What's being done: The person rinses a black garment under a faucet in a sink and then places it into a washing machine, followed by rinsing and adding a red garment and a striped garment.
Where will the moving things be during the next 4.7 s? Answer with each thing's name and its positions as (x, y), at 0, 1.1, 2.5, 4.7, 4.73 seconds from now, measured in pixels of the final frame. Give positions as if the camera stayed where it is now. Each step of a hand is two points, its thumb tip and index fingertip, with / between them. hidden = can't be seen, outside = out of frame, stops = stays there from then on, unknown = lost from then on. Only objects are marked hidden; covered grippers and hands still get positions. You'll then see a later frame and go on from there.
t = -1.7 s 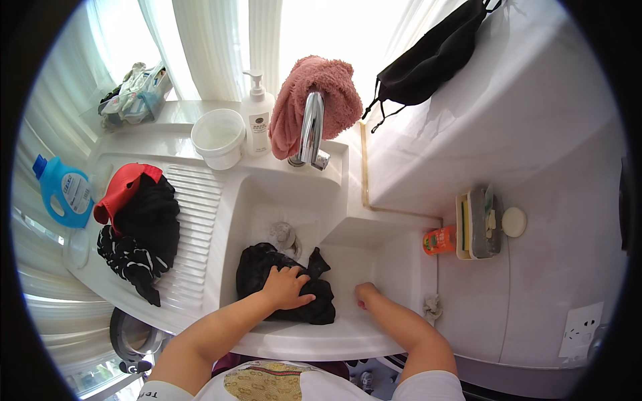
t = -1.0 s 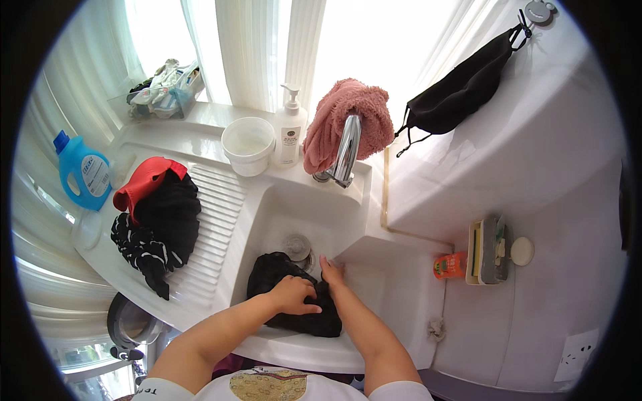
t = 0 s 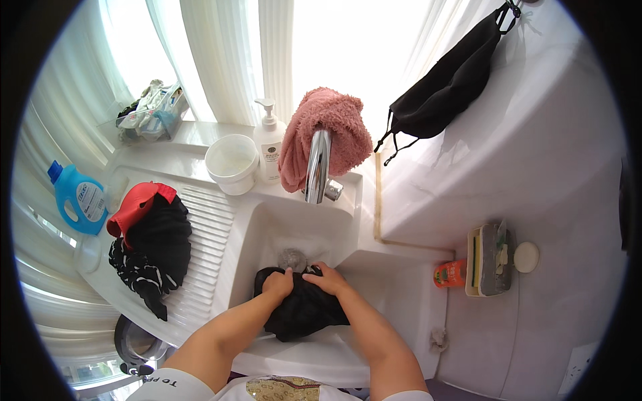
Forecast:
wet black garment: (301, 304) (313, 316) (316, 319) (305, 315) (305, 322)
round metal drain stopper: (292, 260) (292, 260) (295, 262) (371, 291) (371, 291)
left hand: (288, 268)/(282, 281) (313, 299)/(303, 301) (315, 321)/(303, 309) (306, 292)/(293, 289) (305, 303)/(293, 296)
right hand: (304, 276)/(313, 264) (326, 287)/(326, 285) (300, 280)/(303, 260) (310, 297)/(323, 268) (313, 312)/(325, 281)

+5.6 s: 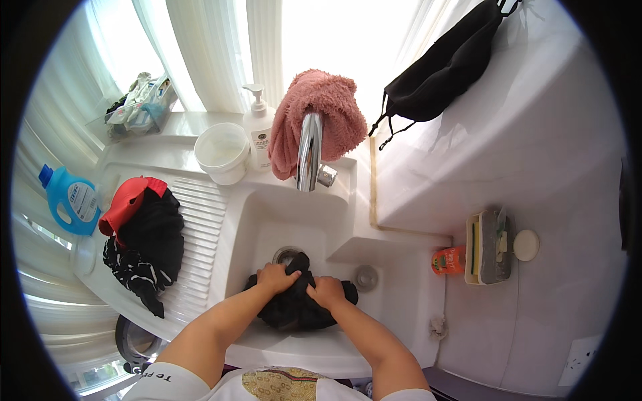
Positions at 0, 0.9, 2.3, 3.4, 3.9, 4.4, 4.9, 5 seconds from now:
round metal drain stopper: (365, 278) (365, 278) (365, 278) (302, 261) (295, 261) stops
left hand: (298, 276)/(283, 270) (304, 293)/(292, 284) (296, 228)/(307, 235) (305, 323)/(295, 304) (306, 321)/(297, 302) stops
right hand: (305, 289)/(314, 287) (300, 310)/(303, 288) (307, 228)/(299, 229) (308, 272)/(300, 256) (294, 261)/(302, 263) (293, 266)/(295, 253) (297, 285)/(293, 263) (296, 285)/(293, 262)

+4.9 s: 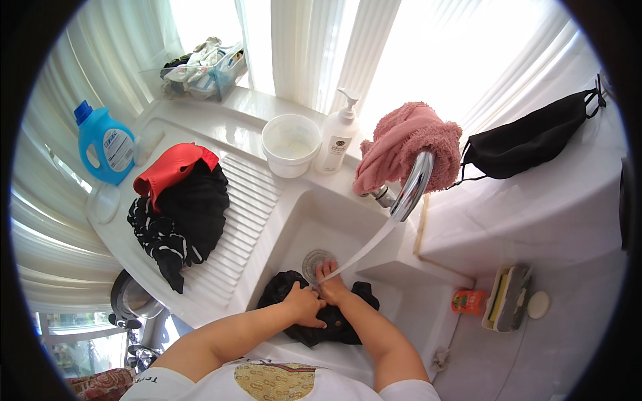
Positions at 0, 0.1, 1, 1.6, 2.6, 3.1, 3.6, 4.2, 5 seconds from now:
wet black garment: (319, 311) (319, 310) (330, 296) (315, 284) (322, 292) (329, 308) (340, 291) stops
left hand: (322, 326)/(318, 306) (323, 326)/(318, 306) (332, 258)/(333, 242) (305, 228)/(301, 216) (310, 254)/(298, 251) (337, 330)/(333, 321) (301, 272)/(285, 232) (301, 291)/(305, 250) (319, 262)/(308, 231)
right hand: (316, 287)/(317, 265) (315, 287)/(317, 264) (329, 273)/(363, 246) (306, 282)/(330, 262) (301, 297)/(294, 273) (335, 283)/(343, 266) (377, 274)/(385, 260) (327, 302)/(333, 275) (373, 267)/(376, 247)

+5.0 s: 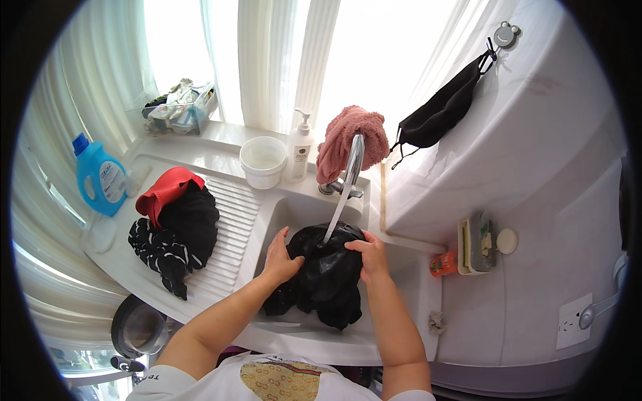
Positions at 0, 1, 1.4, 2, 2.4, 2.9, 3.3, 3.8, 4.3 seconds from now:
wet black garment: (323, 273) (311, 259) (310, 264) (329, 268) (309, 278) (311, 295) (315, 281) (299, 287) (296, 286)
left hand: (304, 255)/(290, 232) (295, 234)/(300, 228) (296, 257)/(289, 227) (320, 262)/(340, 244) (294, 262)/(290, 207) (318, 294)/(303, 299) (306, 271)/(302, 264) (296, 270)/(280, 232) (286, 289)/(284, 268)
right hand: (349, 245)/(348, 231) (330, 262)/(345, 231) (324, 243)/(319, 221) (358, 269)/(355, 241) (315, 268)/(319, 246) (322, 307)/(315, 286) (337, 260)/(335, 248) (305, 279)/(313, 253) (299, 269)/(313, 252)

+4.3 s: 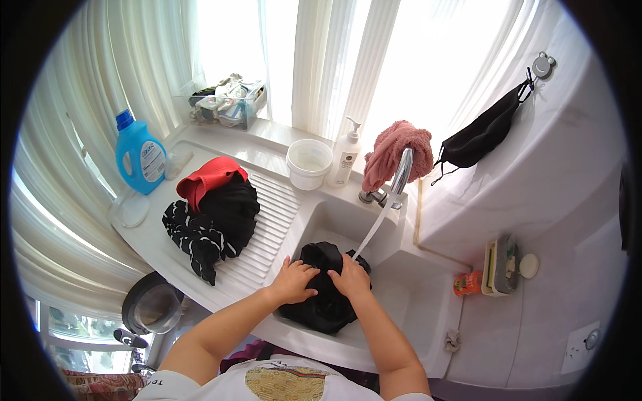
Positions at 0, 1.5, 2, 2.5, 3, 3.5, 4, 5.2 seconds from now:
wet black garment: (324, 288) (367, 305) stops
red garment: (209, 177) (356, 269) (341, 268) (350, 267) (348, 269) (328, 262) (342, 271) (324, 276)
left hand: (315, 289)/(316, 268) (350, 252)/(353, 250) (323, 245)/(320, 248) (338, 243)/(351, 251) (345, 244)/(342, 251) (326, 262)/(329, 259) (333, 247)/(339, 264) (341, 259)/(332, 265)
right hand: (330, 271)/(345, 257) (378, 254)/(357, 250) (362, 252)/(356, 249) (333, 266)/(357, 256) (359, 252)/(361, 250) (342, 271)/(350, 265) (344, 265)/(359, 261) (348, 261)/(344, 259)

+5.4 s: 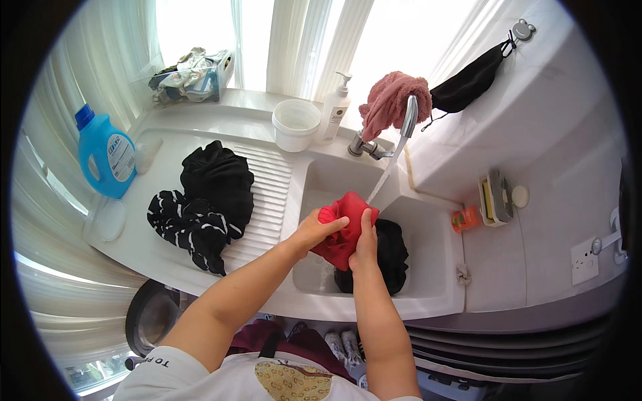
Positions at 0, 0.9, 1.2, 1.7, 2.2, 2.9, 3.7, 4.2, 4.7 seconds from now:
red garment: (343, 230) (272, 280) (205, 329) (210, 282) hidden hidden hidden hidden hidden
black garment with white stripes: (190, 229) (190, 229) (190, 229) (190, 229) (190, 229) (183, 223) (204, 301) (209, 335) (212, 286)
left hand: (346, 224)/(342, 221) (251, 307)/(238, 267) (192, 337)/(187, 315) (196, 284)/(194, 273) (199, 300)/(198, 291) (163, 230)/(181, 231) (158, 328)/(186, 289) (180, 348)/(186, 334) (185, 273)/(193, 269)
right hand: (369, 210)/(359, 209) (290, 286)/(312, 260) (218, 337)/(229, 319) (222, 281)/(225, 274) (205, 301)/(206, 293) (205, 256)/(197, 229) (247, 347)/(238, 319) (225, 343)/(221, 335) (233, 288)/(228, 285)

